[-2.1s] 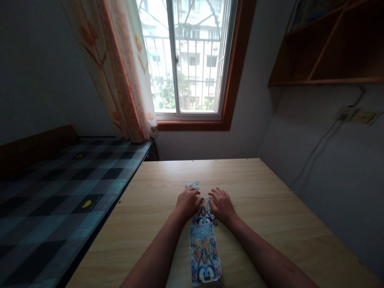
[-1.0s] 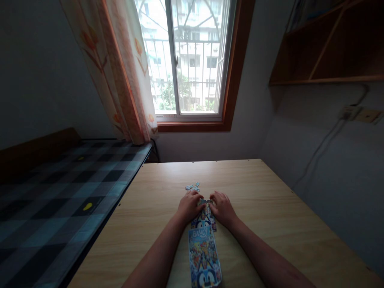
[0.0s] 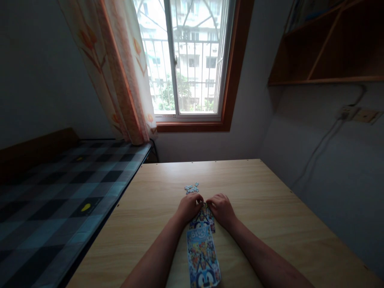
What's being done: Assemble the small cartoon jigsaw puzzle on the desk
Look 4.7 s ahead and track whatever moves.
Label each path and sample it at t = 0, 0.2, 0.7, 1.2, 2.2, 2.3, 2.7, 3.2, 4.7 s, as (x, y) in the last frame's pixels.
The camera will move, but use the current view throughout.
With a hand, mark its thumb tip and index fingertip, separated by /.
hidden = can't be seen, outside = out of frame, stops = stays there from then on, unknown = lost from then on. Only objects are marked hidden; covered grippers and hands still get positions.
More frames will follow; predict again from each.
small colorful jigsaw piece: (205, 202) (205, 203) (207, 201) (209, 198) (210, 196) (210, 196) stops
small bluish jigsaw piece: hidden hidden hidden (186, 189) (186, 189) (180, 190) (183, 192) (182, 192) (204, 198)
left hand: (200, 204)/(203, 204) (200, 204)/(202, 204) (198, 198)/(200, 199) (184, 189)/(186, 186) (184, 189)/(186, 191) (180, 189)/(181, 192) (182, 190)/(182, 191) (180, 192)/(181, 192) (201, 197)/(202, 199)
right hand: (208, 203)/(206, 204) (208, 203)/(207, 205) (210, 201)/(208, 203) (212, 198)/(211, 199) stops

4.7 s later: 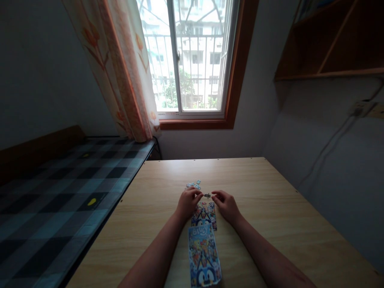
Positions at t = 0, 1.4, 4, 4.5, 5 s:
small colorful jigsaw piece: (209, 196) (210, 197) (216, 192) (215, 194) (213, 193)
small bluish jigsaw piece: (205, 195) (185, 186) hidden hidden hidden
left hand: (203, 194)/(203, 196) (183, 186)/(184, 187) unknown

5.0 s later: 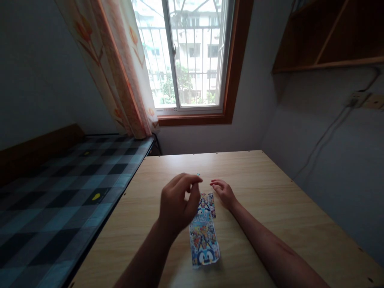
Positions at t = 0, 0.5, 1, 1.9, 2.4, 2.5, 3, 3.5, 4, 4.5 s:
small colorful jigsaw piece: (211, 184) (211, 186) (209, 194) (209, 194) (210, 193) (210, 193) (209, 192) (209, 192) (209, 196) (210, 188)
left hand: (194, 184)/(196, 180) (195, 194)/(196, 194) (194, 196)/(194, 195) (194, 197)/(192, 195) (194, 197)/(194, 194) (194, 197)/(194, 194) (194, 193)/(194, 194) (194, 187)/(197, 187) (206, 201)/(211, 201) (189, 186)/(193, 185)
right hand: (213, 185)/(210, 185) (214, 187)/(208, 183) (210, 196)/(205, 187) (211, 194)/(205, 188) (212, 192)/(206, 187) (212, 192)/(206, 187) (211, 194)/(205, 191) (211, 194)/(205, 191) (211, 193)/(205, 187) (215, 188)/(209, 183)

